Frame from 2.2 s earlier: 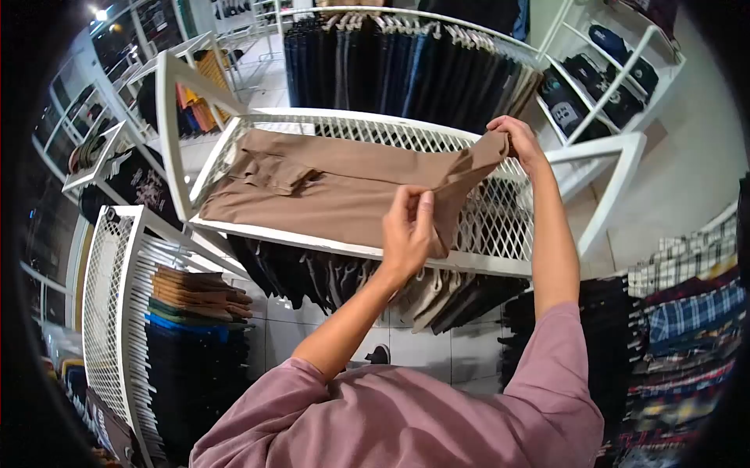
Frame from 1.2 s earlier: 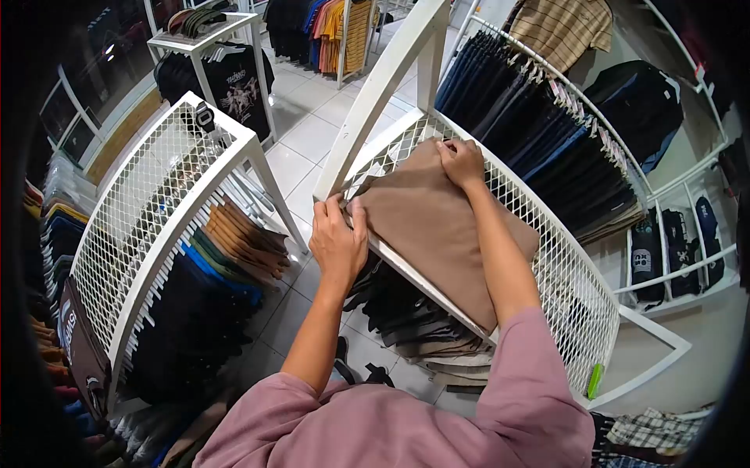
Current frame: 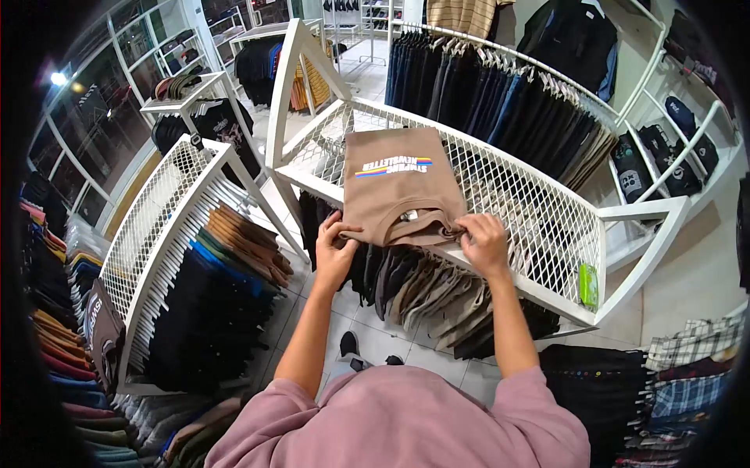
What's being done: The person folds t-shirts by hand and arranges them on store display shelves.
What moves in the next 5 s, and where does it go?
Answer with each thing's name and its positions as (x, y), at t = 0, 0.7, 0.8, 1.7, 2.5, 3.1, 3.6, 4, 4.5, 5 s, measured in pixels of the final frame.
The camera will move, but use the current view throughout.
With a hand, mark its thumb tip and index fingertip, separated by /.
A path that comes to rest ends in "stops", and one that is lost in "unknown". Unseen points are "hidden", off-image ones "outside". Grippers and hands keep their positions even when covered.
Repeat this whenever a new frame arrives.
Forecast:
tan t-shirt with rainbow logo: (398, 185) (376, 229) (373, 242) (218, 314) (119, 329) (117, 329) (115, 329) (104, 332) stops
left hand: (352, 239)/(354, 224) (326, 279)/(330, 256) (313, 282)/(322, 259) (172, 337)/(177, 323) (72, 354)/(72, 344) (86, 357)/(97, 359) (96, 370)/(93, 375) (110, 350)/(103, 347) (215, 273)/(205, 263) (244, 223)/(234, 210)
right hand: (467, 229)/(461, 220) (448, 262)/(430, 254) (439, 263)/(421, 255) (211, 302)/(212, 281) (78, 303)/(76, 283) (107, 308)/(111, 311) (106, 318)/(114, 308) (121, 332)/(122, 317) (224, 244)/(226, 239) (258, 205)/(255, 198)

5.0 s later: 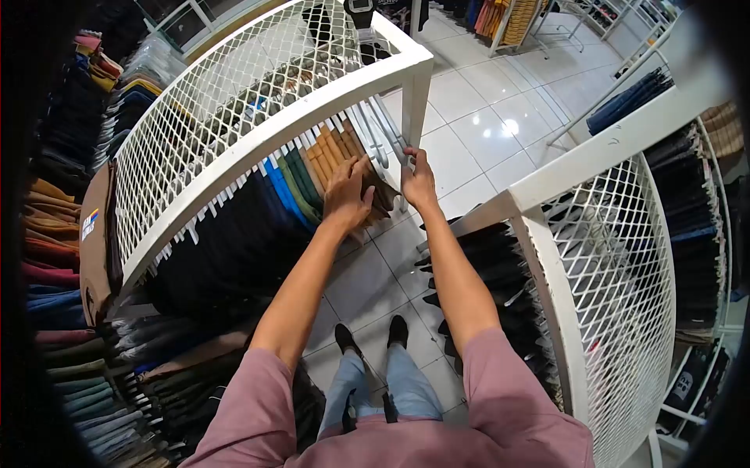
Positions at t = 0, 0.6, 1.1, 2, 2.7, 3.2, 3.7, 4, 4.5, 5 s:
tan t-shirt with rainbow logo: (97, 240) (97, 240) (97, 240) (97, 247) (125, 223) (124, 224) (110, 207) (104, 214) (107, 232) (106, 228)
left hand: (371, 188)/(365, 156) (369, 190)/(363, 156) (366, 200)/(359, 165) (74, 304)/(69, 297) (81, 279)/(82, 282) (71, 281)/(82, 272) (44, 263)/(41, 258) (45, 265)/(42, 257) (52, 294)/(55, 273) (59, 295)/(71, 274)
right hand: (407, 167)/(408, 150) (391, 173)/(390, 152) (383, 181)/(379, 159) (109, 267)/(105, 251) (98, 254)/(118, 232) (94, 237)/(110, 222) (80, 241)/(95, 249) (82, 254)/(104, 287) (89, 263)/(105, 274) (94, 270)/(118, 280)

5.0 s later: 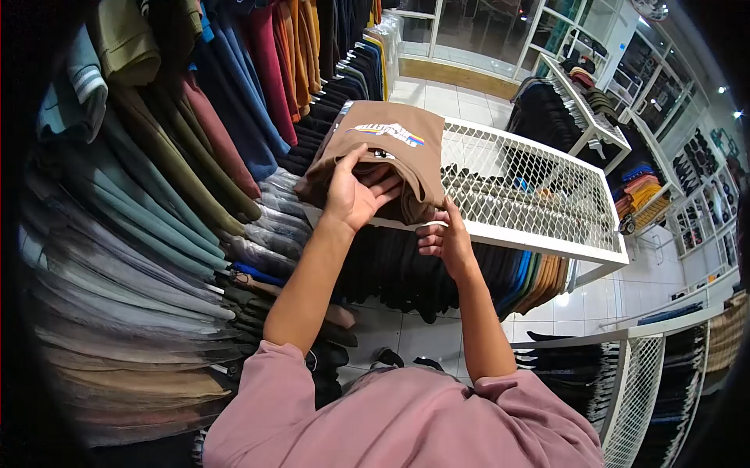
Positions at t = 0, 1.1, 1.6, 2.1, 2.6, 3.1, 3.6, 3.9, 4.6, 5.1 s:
tan t-shirt with rainbow logo: (384, 150) (380, 155) (375, 111) (370, 153) (367, 151) (371, 159) (374, 160) (376, 159) (390, 147) (393, 153)
left hand: (361, 144)/(377, 149) (339, 117)/(354, 138) (335, 76)/(352, 91) (323, 153)/(314, 154) (335, 139)/(325, 123) (367, 128)/(368, 116) (380, 120)/(380, 108) (388, 126)/(380, 108) (415, 220)/(425, 194) (404, 210)/(416, 194)
right hand: (448, 198)/(424, 218) (429, 142)/(416, 148) (440, 85)/(426, 91) (411, 168)/(424, 162) (402, 152)/(419, 133) (380, 123)/(397, 115) (393, 115)/(421, 108) (396, 130)/(419, 121) (424, 217)/(435, 206) (437, 226)/(430, 213)

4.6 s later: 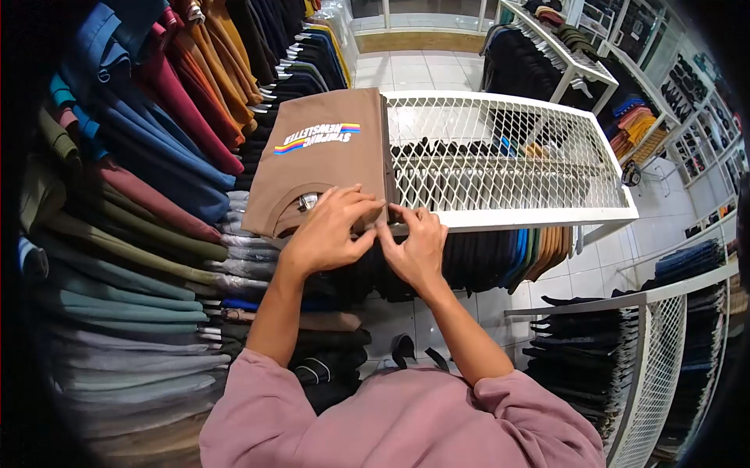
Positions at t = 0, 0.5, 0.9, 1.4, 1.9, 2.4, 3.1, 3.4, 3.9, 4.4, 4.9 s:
tan t-shirt with rainbow logo: (322, 158) (327, 163) (324, 163) (314, 164) (311, 163) (308, 163) stops
left hand: (371, 234)/(376, 200) (359, 222)/(368, 202) (341, 193)/(349, 198) (340, 193)/(348, 187) (341, 189)/(341, 173) (332, 183)/(324, 156) (341, 187)/(330, 163) (341, 190)/(329, 168) (333, 191)/(321, 155) (348, 202)/(337, 159) (351, 200)/(335, 151)
right hand: (383, 225)/(395, 208) (401, 231)/(390, 218) (392, 230)/(389, 217) (367, 203)/(363, 190) (385, 215)/(374, 204) (380, 219)/(377, 205) (382, 234)/(371, 213) (365, 209)/(362, 198) (377, 216)/(378, 205) (373, 188)/(373, 177) (368, 180)/(364, 170)

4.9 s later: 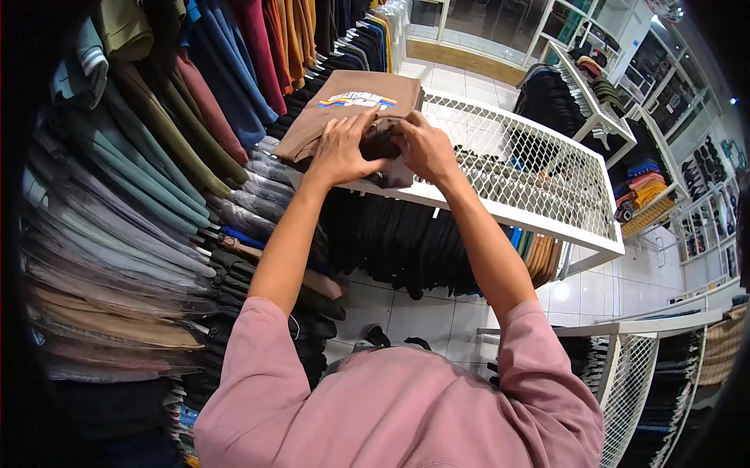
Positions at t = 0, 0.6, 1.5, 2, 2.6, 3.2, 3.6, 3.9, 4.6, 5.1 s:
tan t-shirt with rainbow logo: (352, 108) (358, 111) (353, 120) (357, 119) stops
left hand: (378, 151)/(379, 107) (380, 139)/(366, 87) (350, 152)/(346, 131) (303, 130)/(301, 126) (336, 116)/(340, 108) (359, 86)/(355, 73) (328, 127)/(327, 113) (367, 241)/(354, 210) (507, 323)/(513, 305) (545, 274)/(552, 264)
right hand: (396, 140)/(396, 132) (401, 135)/(401, 131) (374, 165)/(383, 146) (358, 133)/(384, 116) (359, 111)/(388, 105) (382, 83)/(408, 78) (370, 135)/(391, 119) (405, 245)/(424, 215) (538, 316)/(543, 310) (554, 272)/(558, 267)

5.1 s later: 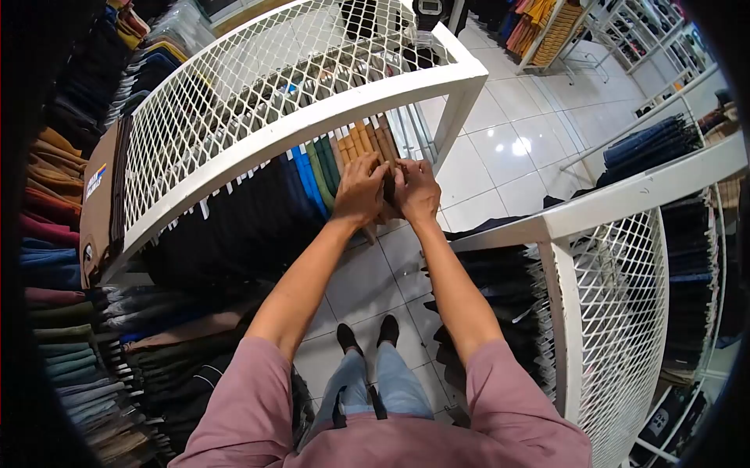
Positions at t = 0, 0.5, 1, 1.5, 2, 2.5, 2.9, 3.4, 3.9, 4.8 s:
brown t-shirt on white hanger: hidden hidden hidden hidden hidden hidden hidden (388, 145) (389, 144) (423, 251)
left hand: (381, 183)/(387, 162) (394, 172)/(400, 147) (374, 183)/(379, 150) (366, 190)/(375, 152) (363, 186)/(363, 151) (360, 187)/(361, 154) (356, 192)/(358, 159) (365, 201)/(359, 162) unknown
right hand: (398, 171)/(400, 159) (402, 167)/(405, 155) (397, 164)/(399, 159) (386, 167)/(399, 156) (375, 169)/(398, 155) (372, 171)/(399, 155) (381, 164)/(401, 154) (389, 158)/(394, 154) (387, 155)/(401, 161) (431, 285)/(442, 285)

